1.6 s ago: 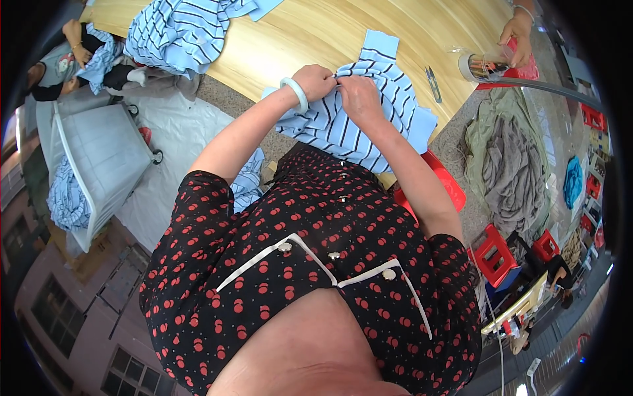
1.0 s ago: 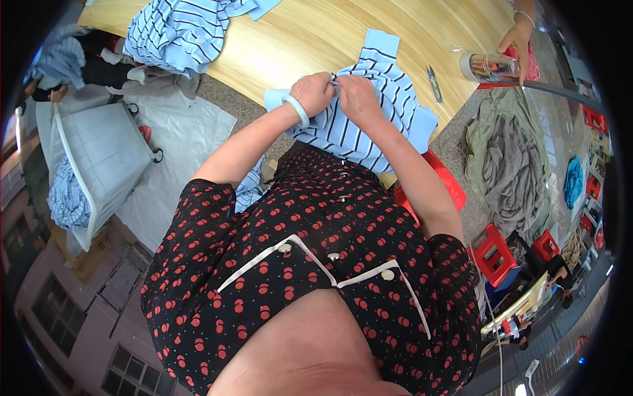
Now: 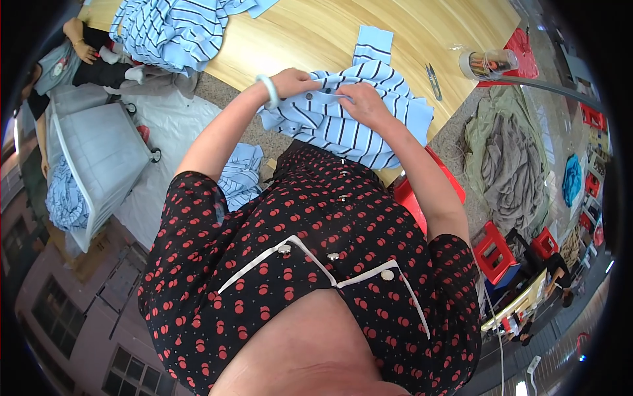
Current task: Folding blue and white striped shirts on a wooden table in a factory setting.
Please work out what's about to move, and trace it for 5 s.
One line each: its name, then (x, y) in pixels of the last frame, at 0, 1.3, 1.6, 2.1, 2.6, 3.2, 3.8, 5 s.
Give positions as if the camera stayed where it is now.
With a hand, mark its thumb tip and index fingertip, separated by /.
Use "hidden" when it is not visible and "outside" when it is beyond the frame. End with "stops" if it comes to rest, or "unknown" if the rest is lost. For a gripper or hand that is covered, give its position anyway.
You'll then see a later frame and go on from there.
left hand: (318, 91)/(309, 92) (337, 79)/(332, 84) (339, 81)/(332, 87) (337, 87)/(330, 87) (328, 87)/(325, 87) (313, 91)/(318, 94) (312, 89)/(315, 92) (339, 82)/(338, 83)
right hand: (342, 101)/(341, 99) (349, 88)/(347, 82) (348, 87)/(347, 85) (349, 87)/(349, 85) (345, 90)/(344, 89) (340, 91)/(340, 88) (342, 102)/(342, 98) (350, 89)/(346, 87)

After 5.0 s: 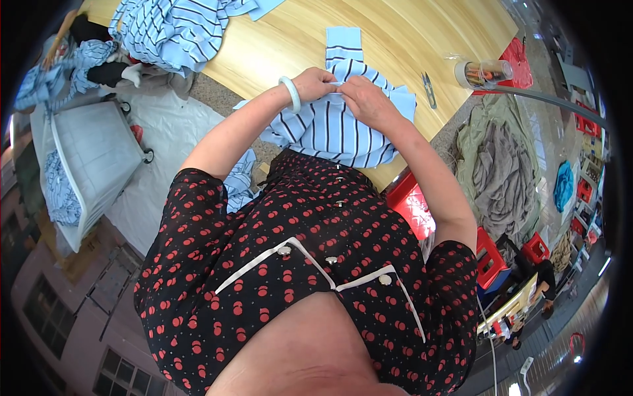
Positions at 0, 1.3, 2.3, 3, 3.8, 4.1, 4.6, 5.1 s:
light blue striped shirt: (338, 117) (339, 116) (338, 117) (339, 119) (185, 249) (187, 338) hidden hidden
light blue striped shirt: (176, 32) (176, 32) (176, 32) (176, 32) (176, 32) (176, 32) (176, 32) (178, 1)
left hand: (337, 89)/(336, 90) (339, 97)/(332, 94) (333, 97)/(330, 96) (337, 90)/(338, 95) (158, 316)/(158, 308) (184, 356)/(185, 354) (147, 110)/(145, 112) (186, 5)/outside
right hand: (348, 96)/(344, 94) (350, 93)/(344, 91) (347, 97)/(341, 92) (349, 86)/(349, 75) (345, 113)/(343, 100) (347, 123)/(340, 111) (346, 124)/(346, 98) (340, 132)/(342, 99)

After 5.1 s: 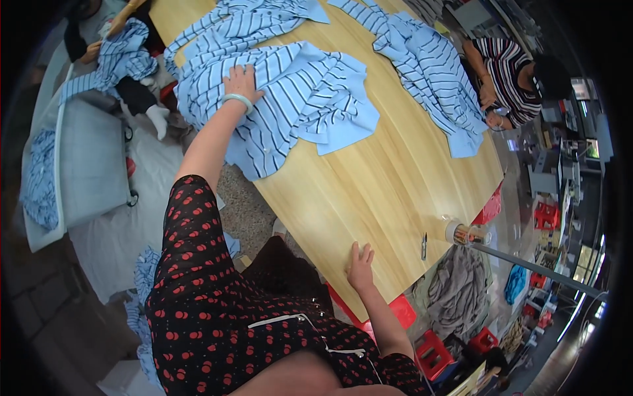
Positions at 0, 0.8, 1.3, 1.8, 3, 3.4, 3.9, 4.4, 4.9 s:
light blue striped shirt: (272, 99) (201, 110) (424, 329) (382, 285) (347, 252) (348, 236) (350, 229) (368, 253) (365, 256)
left hand: (260, 92)/(249, 69) outside unknown
right hand: (349, 269)/(359, 245) (343, 260)/(355, 234) (376, 223)/(401, 187) (421, 251)/(419, 242) (385, 237)/(385, 224) (316, 238)/(311, 230) (299, 220)/(301, 218) (339, 244)/(337, 237) (348, 236)/(345, 229)

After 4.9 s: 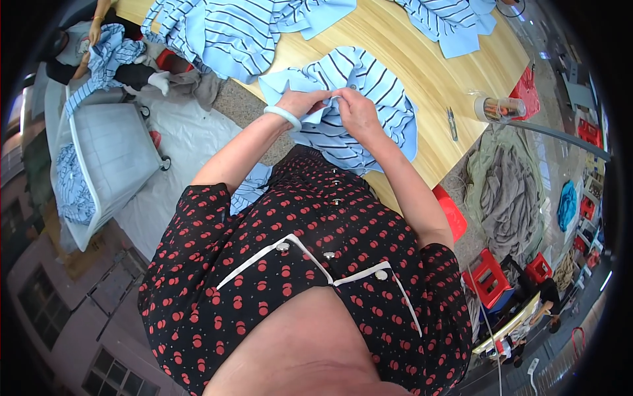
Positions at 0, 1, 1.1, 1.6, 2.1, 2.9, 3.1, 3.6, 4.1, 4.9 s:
light blue striped shirt: (354, 107) (350, 107) (350, 107) (349, 107) (350, 107) (345, 106) (343, 106) (320, 103) (318, 95) (352, 122)
left hand: (330, 95)/(323, 102) (323, 93)/(321, 101) (322, 93)/(320, 102) (324, 96)/(315, 99) (322, 97)/(315, 101) (300, 90)/(295, 93) (293, 91)/(290, 95) (250, 63)/(255, 69) (221, 42)/(234, 40) (314, 108)/(315, 112)
right hand: (340, 100)/(336, 94) (332, 102)/(330, 96) (331, 101)/(329, 94) (331, 100)/(328, 94) (331, 99)/(328, 94) (317, 90)/(310, 85) (308, 92)/(305, 87) (350, 99)/(352, 80) (418, 94)/(412, 88) (344, 118)/(344, 107)

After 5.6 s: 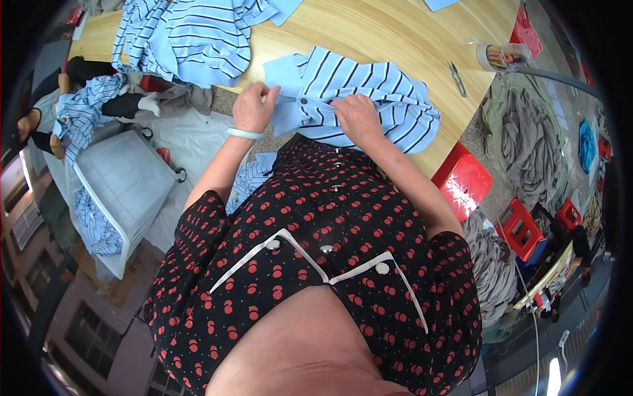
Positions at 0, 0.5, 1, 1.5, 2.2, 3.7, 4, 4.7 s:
left hand: (281, 96)/(274, 98) (325, 99)/(323, 94) (329, 91)/(326, 90) (330, 87)/(324, 93) (327, 92)/(325, 90) (347, 99)/(338, 91) (348, 98)/(345, 90) (354, 92)/(347, 92)
right hand: (339, 113)/(338, 106) (331, 112)/(333, 110) (336, 100)/(334, 97) (339, 96)/(338, 90) (343, 97)/(339, 94) (357, 110)/(359, 106) (358, 110)/(359, 107) (362, 103)/(361, 97)

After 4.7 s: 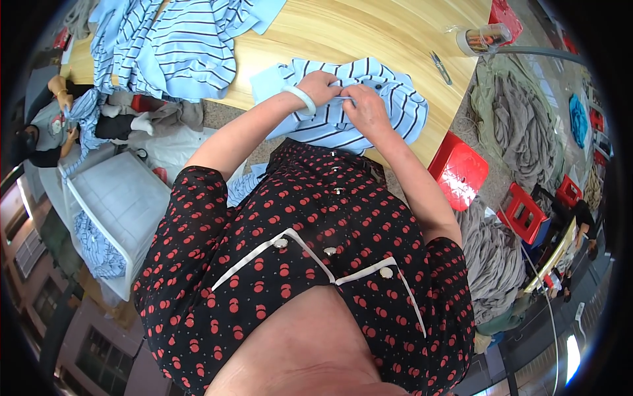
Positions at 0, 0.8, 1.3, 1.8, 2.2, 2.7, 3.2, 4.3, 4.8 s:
left hand: (340, 91)/(333, 91) (343, 95)/(336, 93) (340, 94)/(334, 92) (339, 93)/(335, 92) (335, 91)/(334, 87) (352, 90)/(344, 83) (357, 95)/(354, 90) (359, 87)/(351, 98) (357, 88)/(349, 91)
right hand: (349, 100)/(347, 95) (351, 93)/(349, 89) (348, 94)/(346, 90) (353, 95)/(348, 90) (349, 97)/(348, 91) (361, 99)/(361, 96) (368, 105)/(365, 103) (370, 96)/(368, 89) (367, 94)/(366, 91)

